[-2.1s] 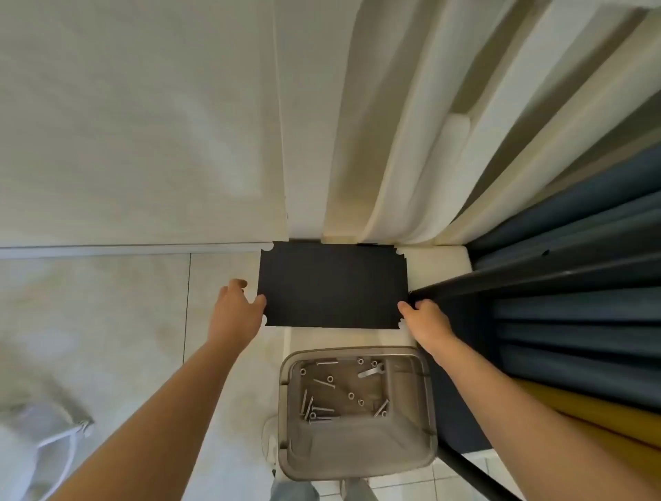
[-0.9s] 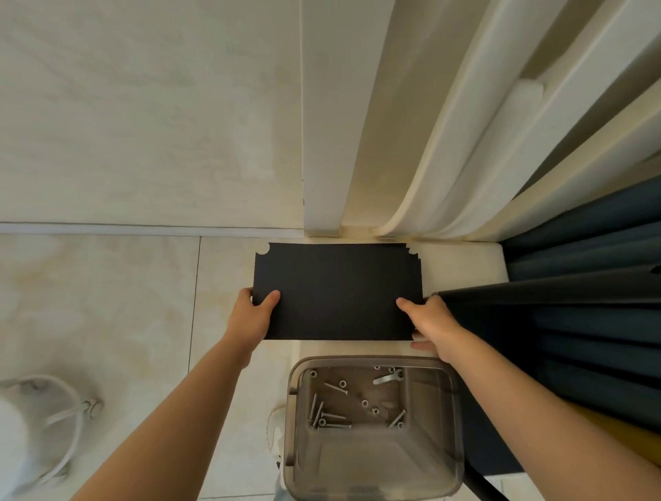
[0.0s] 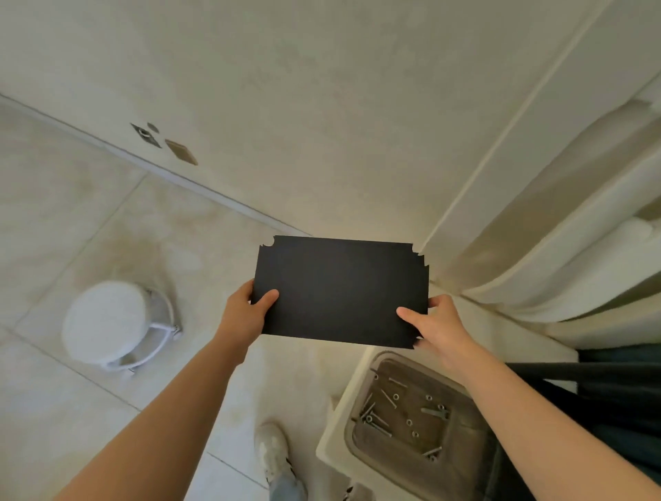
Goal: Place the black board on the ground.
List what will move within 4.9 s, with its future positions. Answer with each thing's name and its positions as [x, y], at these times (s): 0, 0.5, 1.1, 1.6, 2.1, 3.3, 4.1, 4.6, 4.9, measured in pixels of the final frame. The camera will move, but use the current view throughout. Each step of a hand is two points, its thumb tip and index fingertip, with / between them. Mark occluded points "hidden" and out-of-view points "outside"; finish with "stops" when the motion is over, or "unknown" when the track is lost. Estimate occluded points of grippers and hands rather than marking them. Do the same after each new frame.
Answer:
stack of black notched boards: [341, 291] [160, 283] outside outside outside outside outside outside outside
left hand: [272, 290]/[270, 281] [63, 314]/[64, 293] outside outside outside outside outside outside outside
right hand: [397, 311]/[418, 303] [270, 281]/[295, 257] outside outside outside outside outside outside outside

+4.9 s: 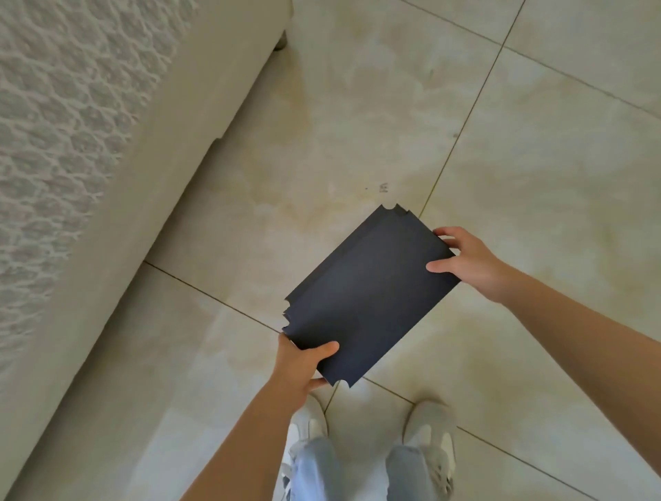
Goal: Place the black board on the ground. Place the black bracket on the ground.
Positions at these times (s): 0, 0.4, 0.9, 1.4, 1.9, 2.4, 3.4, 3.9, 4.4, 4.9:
stack of black notched boards: [369, 291] [362, 287] [363, 286] [367, 285] [353, 282] [350, 282] [352, 261] stops
left hand: [338, 346]/[312, 327] [347, 342]/[324, 329] [349, 340]/[328, 337] [335, 294]/[313, 265] [330, 304]/[310, 287] [324, 307]/[307, 290] unknown
right hand: [429, 267]/[431, 234] [406, 257]/[406, 226] [404, 253]/[404, 226] [386, 300]/[403, 297] [375, 283]/[389, 266] [383, 280]/[389, 267] unknown

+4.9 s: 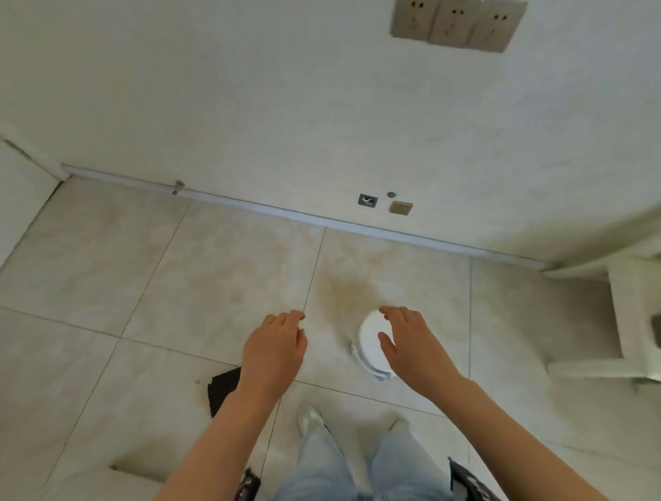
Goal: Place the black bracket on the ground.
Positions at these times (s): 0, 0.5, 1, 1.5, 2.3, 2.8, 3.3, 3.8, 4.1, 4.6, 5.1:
left hand: [300, 325]/[302, 310] [550, 370]/[548, 361] outside outside outside outside outside outside outside outside outside
right hand: [380, 329]/[380, 303] [648, 430]/[645, 403] outside outside outside outside outside outside outside outside outside

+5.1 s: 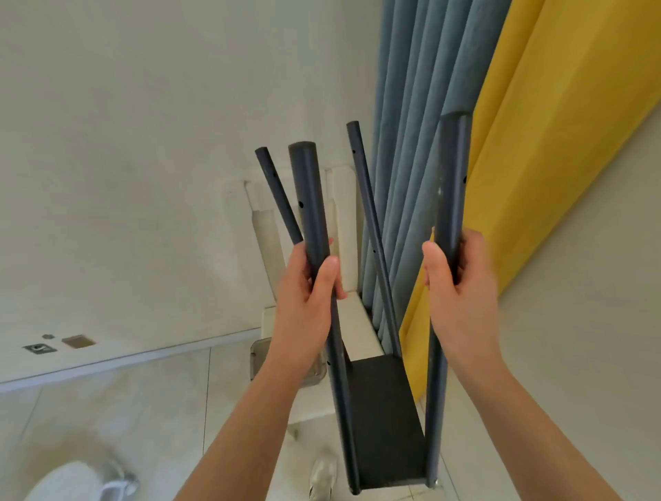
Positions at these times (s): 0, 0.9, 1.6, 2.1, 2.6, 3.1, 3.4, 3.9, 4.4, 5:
black four-legged bracket: [384, 413] [247, 490] outside outside outside outside outside outside outside outside
left hand: [332, 255]/[338, 249] outside outside outside outside outside outside outside outside outside
right hand: [430, 242]/[431, 236] [13, 383]/[40, 351] outside outside outside outside outside outside outside outside

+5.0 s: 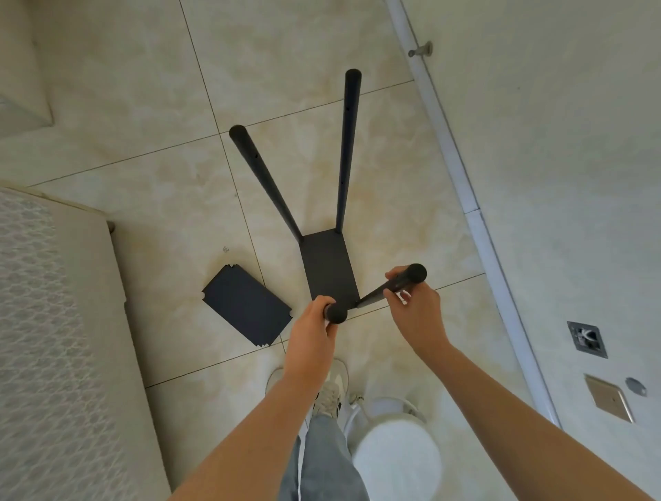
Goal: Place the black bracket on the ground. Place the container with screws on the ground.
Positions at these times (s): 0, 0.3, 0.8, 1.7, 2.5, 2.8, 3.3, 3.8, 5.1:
left hand: [336, 315]/[340, 308] [329, 338]/[336, 322] [337, 361]/[339, 338] [329, 483]/[341, 441] outside outside unknown
right hand: [387, 293]/[387, 277] [398, 314]/[398, 301] [399, 332]/[403, 311] outside/[468, 475] outside unknown

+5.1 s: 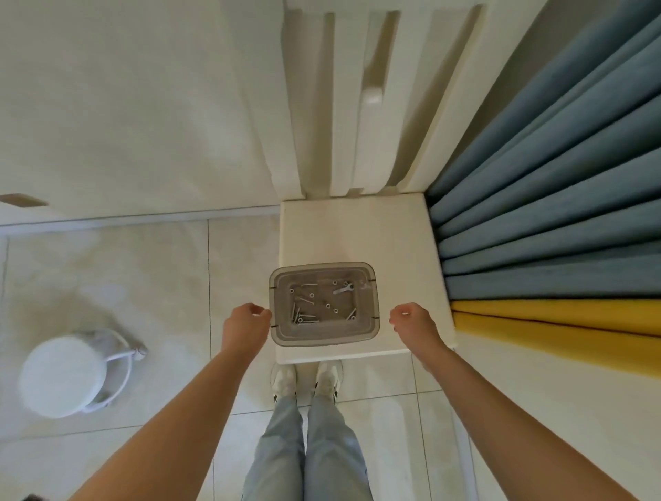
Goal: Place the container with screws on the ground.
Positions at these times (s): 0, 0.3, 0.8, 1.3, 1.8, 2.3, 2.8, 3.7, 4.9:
translucent plastic container with screws: [324, 304] [324, 304] [329, 314] [296, 321] [177, 388] outside outside outside outside
left hand: [263, 312]/[263, 312] [275, 312]/[261, 303] [279, 322]/[272, 314] [225, 350]/[217, 352] [65, 462]/[52, 470] outside outside outside outside
right hand: [395, 311]/[395, 310] [383, 304]/[387, 301] [379, 307]/[379, 303] [354, 295]/[356, 290] [223, 342]/[219, 326] [4, 424]/outside outside outside outside

